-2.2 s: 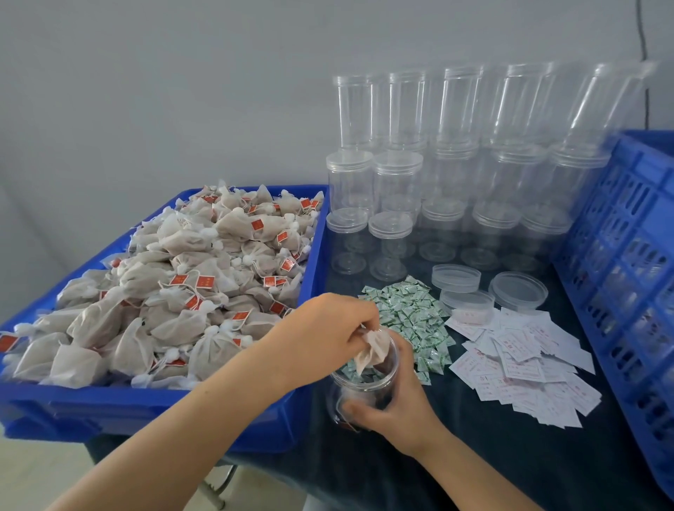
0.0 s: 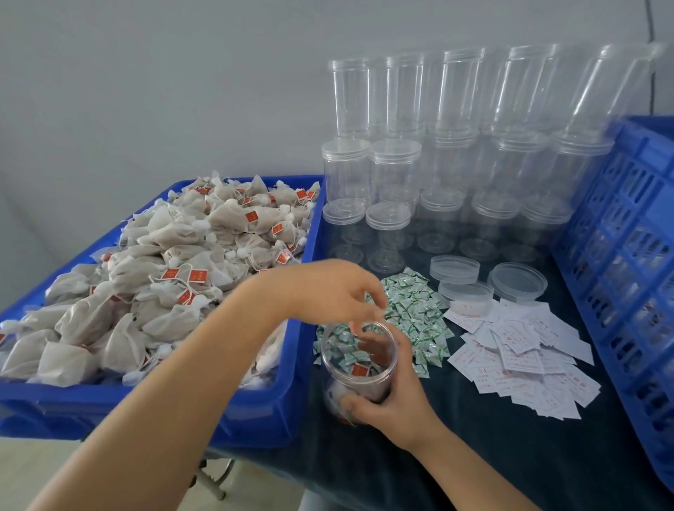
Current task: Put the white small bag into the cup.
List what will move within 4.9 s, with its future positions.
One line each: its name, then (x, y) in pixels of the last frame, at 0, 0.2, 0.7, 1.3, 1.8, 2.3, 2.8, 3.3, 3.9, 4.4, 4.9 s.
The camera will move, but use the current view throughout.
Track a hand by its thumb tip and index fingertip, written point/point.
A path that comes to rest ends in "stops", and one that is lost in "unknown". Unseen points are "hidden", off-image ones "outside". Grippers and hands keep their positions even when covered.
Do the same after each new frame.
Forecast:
white tea bag: hidden hidden hidden hidden hidden (276, 286) (360, 299) (371, 339) hidden hidden hidden
left hand: (384, 311)/(387, 311) (323, 267)/(330, 251) (293, 294)/(284, 254) (270, 306)/(272, 299) (266, 316)/(277, 313) (285, 278)/(288, 279) (369, 297)/(366, 292) (375, 331)/(377, 326) (365, 341)/(363, 350) (357, 351)/(371, 353) (371, 363)/(377, 366)

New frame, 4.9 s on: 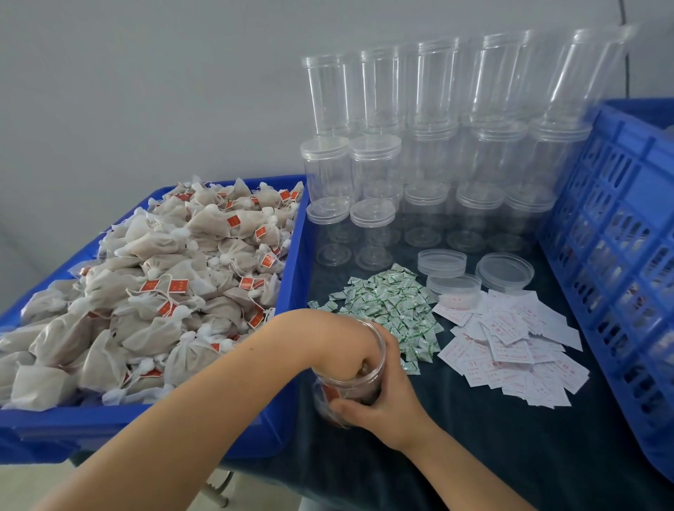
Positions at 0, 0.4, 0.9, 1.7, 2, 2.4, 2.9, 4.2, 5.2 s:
white tea bag: hidden hidden hidden hidden hidden (265, 299) (268, 270) (353, 356) (352, 388)
left hand: (359, 365)/(366, 366) (311, 263)/(332, 267) (301, 289)/(297, 264) (272, 316)/(291, 308) (264, 312)/(273, 311) (262, 299)/(266, 300) (270, 257)/(264, 254) (365, 343)/(364, 336) (362, 363)/(367, 370)

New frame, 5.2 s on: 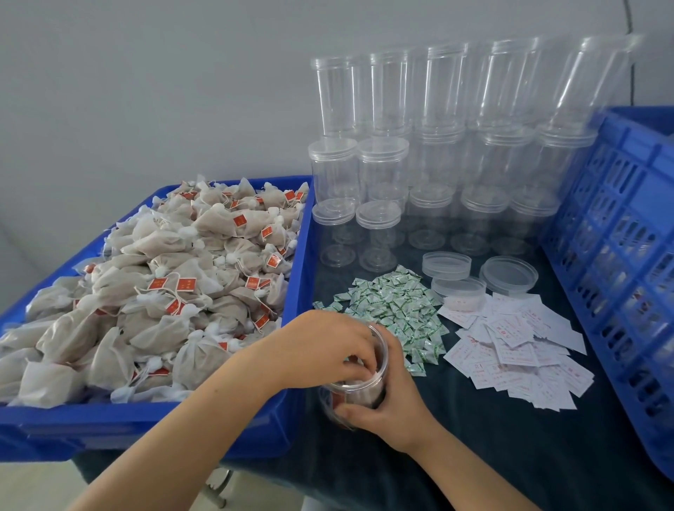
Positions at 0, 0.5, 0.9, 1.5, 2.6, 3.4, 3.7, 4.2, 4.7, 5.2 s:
white tea bag: hidden hidden hidden (267, 347) (265, 351) (270, 284) (298, 278) (378, 323) (380, 343) (369, 366)
left hand: (370, 363)/(375, 371) (370, 363)/(377, 375) (356, 340)/(367, 342) (268, 307)/(285, 277) (281, 330)/(283, 341) (260, 266)/(257, 259) (286, 266)/(290, 252) (371, 316)/(376, 305) (369, 331)/(381, 328) (362, 345)/(378, 348)
right hand: (336, 402)/(360, 322) (338, 401)/(362, 321) (337, 403)/(360, 323) (334, 405)/(362, 324) (333, 404)/(363, 324) (334, 404)/(363, 323) (335, 404)/(365, 322) (334, 394)/(359, 333) (336, 388)/(361, 327) (335, 398)/(363, 322)

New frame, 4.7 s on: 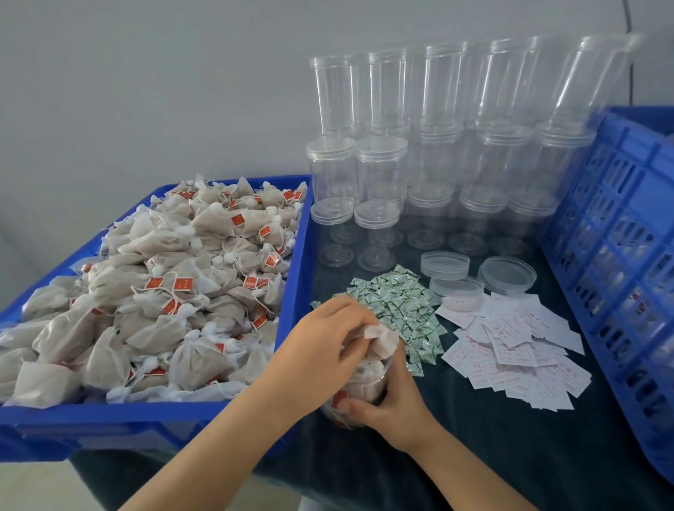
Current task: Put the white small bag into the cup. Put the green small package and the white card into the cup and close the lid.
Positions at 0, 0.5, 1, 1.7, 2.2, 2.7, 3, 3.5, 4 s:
clear plastic jar: (357, 384) (357, 381) (356, 379) (355, 379) (350, 373) stops
white tea bag: (377, 342) (367, 366) (367, 373) (370, 377) (353, 356) (351, 349) stops
left hand: (366, 331)/(378, 328) (359, 345)/(375, 348) (370, 359)/(363, 367) (369, 359)/(353, 377) (390, 292)/(387, 302) (362, 320)/(378, 292) (360, 327)/(377, 320) (355, 324)/(364, 319) (367, 277)/(375, 275)
right hand: (333, 388)/(359, 327) (332, 398)/(360, 322) (335, 403)/(364, 325) (335, 403)/(362, 321) (333, 400)/(360, 324) stops

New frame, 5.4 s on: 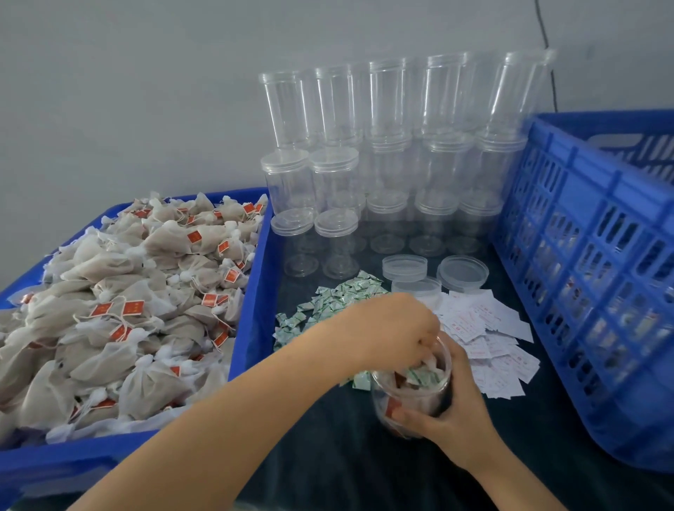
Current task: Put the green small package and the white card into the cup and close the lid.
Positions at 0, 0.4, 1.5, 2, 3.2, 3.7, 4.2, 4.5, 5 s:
clear plastic jar: (411, 387) (467, 390) (465, 388) (466, 389) (479, 405) (479, 422) (467, 406) (468, 401) (468, 395)
small green packet: (423, 376) (484, 391) (485, 390) (485, 390) (492, 393) hidden hidden hidden hidden
white card with red print: hidden hidden hidden (467, 329) hidden hidden hidden (495, 394) (472, 387)
left hand: (424, 338)/(426, 342) (473, 311)/(464, 286) (474, 331)/(464, 330) (471, 335)/(467, 324) (474, 340)/(498, 354) (479, 367)/(493, 360) (493, 381)/(484, 390) (491, 386)/(469, 393) (519, 336)/(485, 299)
right hand: (390, 417)/(418, 332) (446, 417)/(477, 340) (442, 413)/(478, 337) (441, 411)/(482, 336) (437, 414)/(479, 340) (443, 422)/(468, 354) (444, 416)/(480, 340) (444, 412)/(484, 336) (440, 416)/(483, 337)

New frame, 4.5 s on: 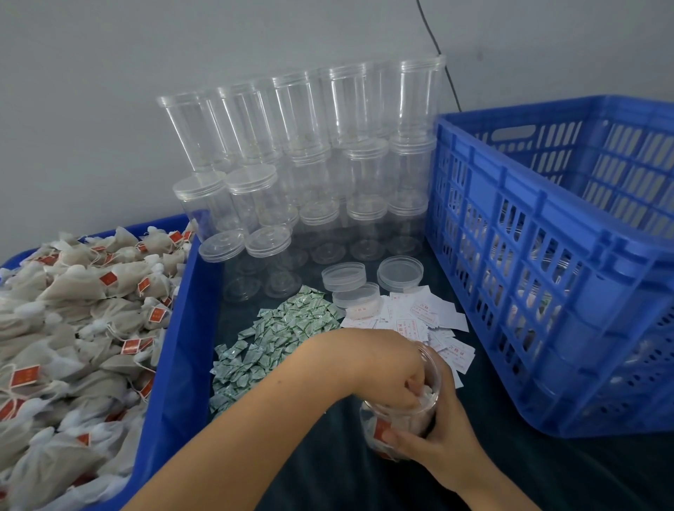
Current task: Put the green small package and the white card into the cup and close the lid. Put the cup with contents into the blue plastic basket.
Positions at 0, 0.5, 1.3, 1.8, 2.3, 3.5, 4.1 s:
clear plastic jar: (400, 409) (399, 403) (404, 369) (474, 241) (564, 39) hidden hidden
white tea bag: hidden hidden (391, 344) (493, 227) (568, 27) hidden hidden
white card with red print: (423, 397) (403, 393) (410, 372) hidden hidden hidden hidden
left hand: (418, 390)/(402, 400) (422, 342)/(400, 305) (440, 432)/(376, 330) (519, 315)/(427, 218) (449, 316)/(429, 272) (434, 312)/(427, 282) (435, 313)/(428, 282)
right hand: (381, 423)/(408, 340) (375, 430)/(407, 341) (388, 419)/(391, 285) unknown

